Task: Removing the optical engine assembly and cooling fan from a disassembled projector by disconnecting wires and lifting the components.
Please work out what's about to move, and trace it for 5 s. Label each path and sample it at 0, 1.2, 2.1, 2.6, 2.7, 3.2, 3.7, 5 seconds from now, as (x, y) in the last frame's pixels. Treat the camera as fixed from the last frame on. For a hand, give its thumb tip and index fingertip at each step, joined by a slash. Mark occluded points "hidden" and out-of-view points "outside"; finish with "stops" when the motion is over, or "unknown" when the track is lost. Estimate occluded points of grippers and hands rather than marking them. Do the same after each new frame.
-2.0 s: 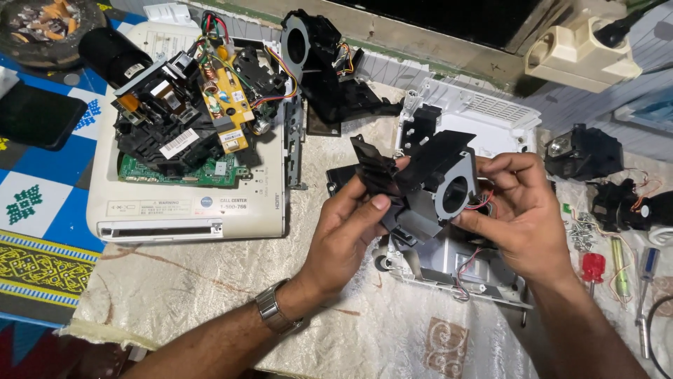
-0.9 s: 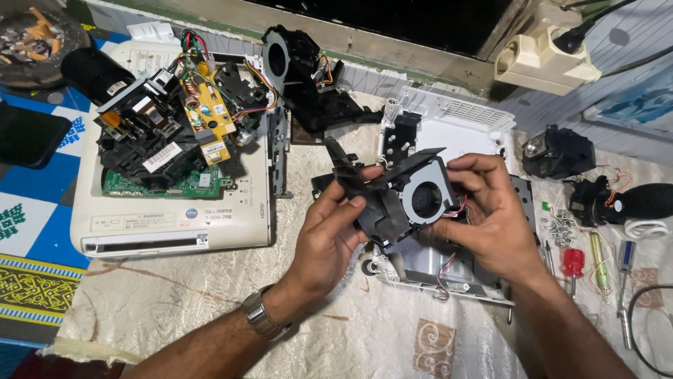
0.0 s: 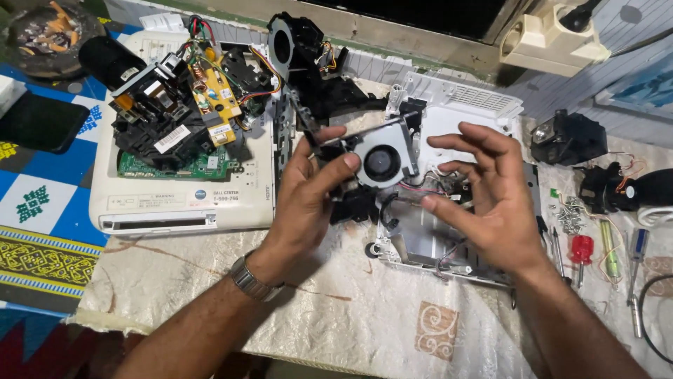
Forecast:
blower fan in black bracket with wires: (368, 158) (301, 152) (345, 168) (387, 194) (374, 190) (338, 223) stops
black plastic duct cover: (355, 205) (327, 192) (465, 180) (486, 181) (481, 179) (422, 173) (419, 171) (409, 144)
left hand: (354, 160)/(342, 130) (292, 149)/(285, 87) (343, 151)/(329, 120) (386, 180)/(361, 155) (371, 176)/(347, 154) (348, 209)/(310, 154) (338, 202)/(307, 155) (327, 193)/(323, 154)
right hand: (429, 199)/(463, 127) (309, 229)/(339, 186) (461, 185)/(477, 153) (484, 188)/(496, 145) (476, 188)/(490, 143) (420, 194)/(427, 141) (415, 195)/(437, 140) (398, 167)/(432, 107)

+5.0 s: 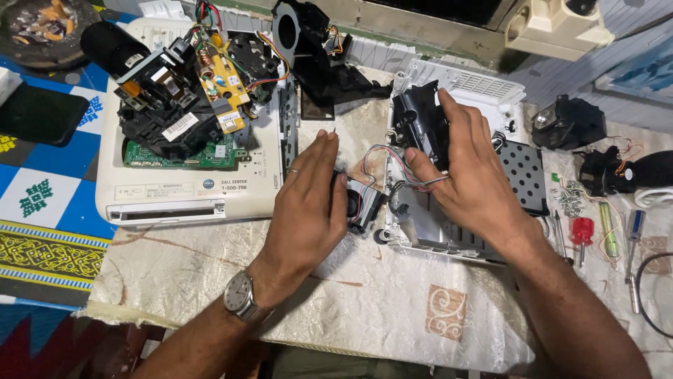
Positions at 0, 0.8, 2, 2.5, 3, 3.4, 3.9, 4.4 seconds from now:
blower fan in black bracket with wires: (355, 203) (371, 218) stops
black plastic duct cover: (423, 126) (423, 121) (432, 127) (426, 131) (430, 129) (417, 145) (423, 142) (427, 144)
left hand: (341, 177)/(336, 139) (426, 190)/(424, 186) (410, 165)/(413, 167) (409, 165)/(417, 170) (409, 172)/(420, 171) (407, 180)/(418, 172) (404, 176)/(418, 167) (411, 187)/(419, 175)
right hand: (410, 150)/(442, 90) (398, 172)/(466, 89) (471, 129)/(450, 91) (463, 135)/(439, 94) (457, 145)/(447, 96) (454, 155)/(426, 109) (460, 150)/(436, 101) (459, 150)/(436, 103)

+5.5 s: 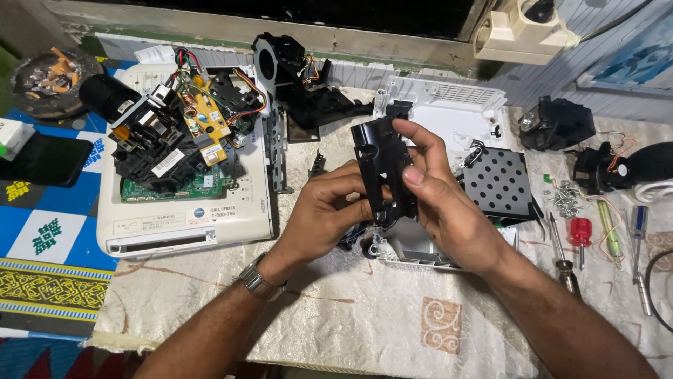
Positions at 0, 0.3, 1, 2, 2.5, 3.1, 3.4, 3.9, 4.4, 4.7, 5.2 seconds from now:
black plastic duct cover: (384, 168) (384, 172) (384, 176) (393, 163) (416, 157) (375, 161) (371, 158) (362, 153) (351, 157) (361, 177) (334, 216)
left hand: (383, 202)/(389, 196) (382, 205)/(387, 195) (384, 211)/(393, 197) (369, 192)/(374, 180) (365, 194)/(371, 184) (362, 187)/(363, 179) (363, 189)/(370, 171) (362, 178)/(332, 140) (359, 179)/(362, 158) (349, 180)/(362, 159) (325, 207)/(320, 195)
right hand: (411, 171)/(396, 124) (405, 175)/(391, 131) (396, 194)/(390, 136) (399, 181)/(393, 127) (403, 179)/(404, 125) (395, 189)/(390, 119) (398, 185)/(393, 115) (398, 175)/(386, 161) (389, 180)/(390, 183) (427, 168)/(431, 168) (470, 192)/(475, 185)

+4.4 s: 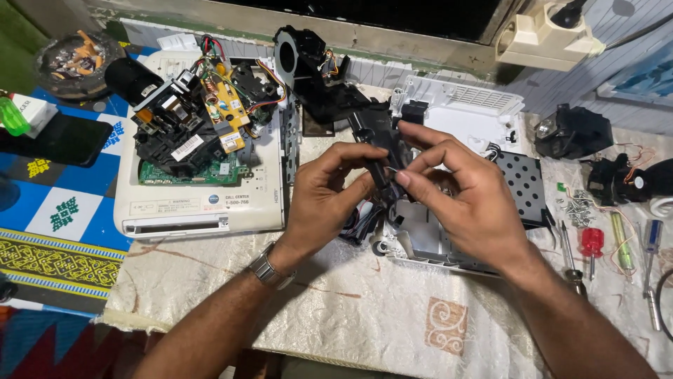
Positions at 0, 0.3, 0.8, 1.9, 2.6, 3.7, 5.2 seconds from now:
black plastic duct cover: (379, 147) (390, 166) (359, 205) (333, 216) (315, 216) (315, 216) (323, 231)
left hand: (375, 174)/(380, 154) (368, 174)/(381, 154) (340, 200)/(337, 188) (344, 232)/(327, 227) (335, 240)/(327, 227) (342, 242)/(322, 240) (351, 227)/(341, 200)
right hand: (406, 177)/(407, 179) (447, 165)/(452, 166) (492, 190)/(497, 184) (372, 229)/(358, 208) (344, 278)/(320, 278) (364, 269)/(375, 162) (358, 258)/(369, 189)

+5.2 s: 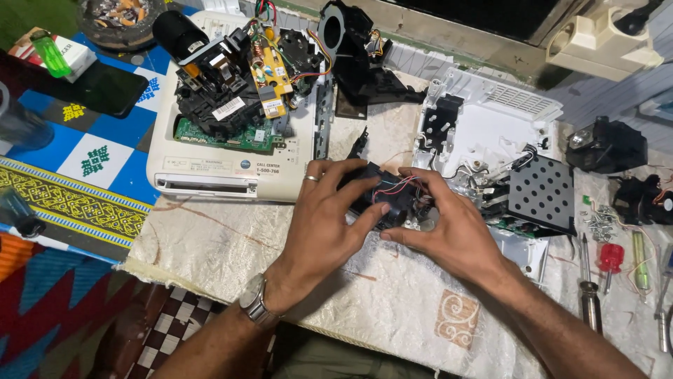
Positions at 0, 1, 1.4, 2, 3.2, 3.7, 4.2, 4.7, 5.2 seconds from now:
blower fan in black bracket with wires: (360, 195) (360, 195) (357, 203) (360, 199) (356, 167) (355, 164) (354, 162) (354, 164) (357, 195)
left hand: (384, 205)/(376, 178) (350, 202)/(360, 177) (341, 187)/(341, 165) (349, 182)/(329, 171) (347, 228)/(380, 216) (356, 221)/(377, 202) (379, 214)/(379, 199) (377, 218)/(376, 202) (332, 187)/(337, 179)
right hand: (384, 239)/(402, 173) (385, 235)/(400, 174) (379, 237)/(395, 174) (377, 237)/(402, 191) (447, 211)/(423, 204) (467, 181)/(473, 186) (430, 145)/(452, 148) (369, 123)/(397, 127) (428, 142)/(435, 131)

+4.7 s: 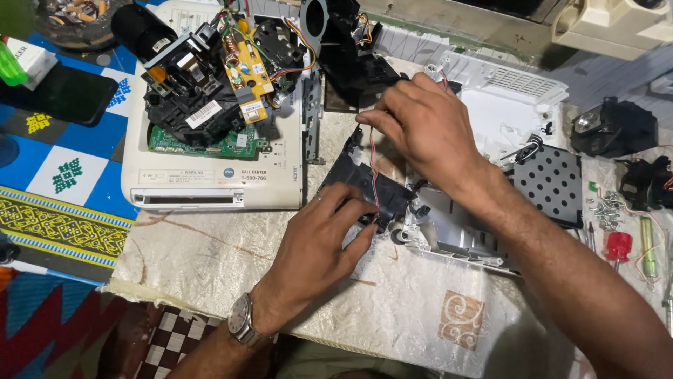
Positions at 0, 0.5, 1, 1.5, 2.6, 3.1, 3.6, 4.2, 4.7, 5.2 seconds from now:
blower fan in black bracket with wires: (347, 168) (351, 205) (349, 205) (357, 201) (376, 196) (360, 199) (403, 164) (396, 171) (400, 171) (399, 178)
black plastic duct cover: (371, 189) (369, 193) (367, 193) (371, 193) (374, 194) (370, 194) (419, 175) (404, 171) (407, 168) (408, 166)
left hand: (374, 226)/(373, 209) (324, 198)/(329, 187) (311, 196)/(319, 173) (332, 197)/(328, 173) (362, 111)/(365, 101) (352, 109)/(356, 103) (402, 167)/(381, 88) (392, 160)/(392, 123) (402, 154)/(390, 126) (393, 130)/(381, 152)
right hand: (361, 121)/(392, 123) (427, 141)/(433, 126) (365, 236)/(391, 184) (361, 240)/(383, 183) (380, 246)/(411, 163) (371, 243)/(388, 182) (405, 212)/(447, 152) (427, 229)/(443, 127) (446, 177)/(430, 151) (449, 157)/(420, 161)

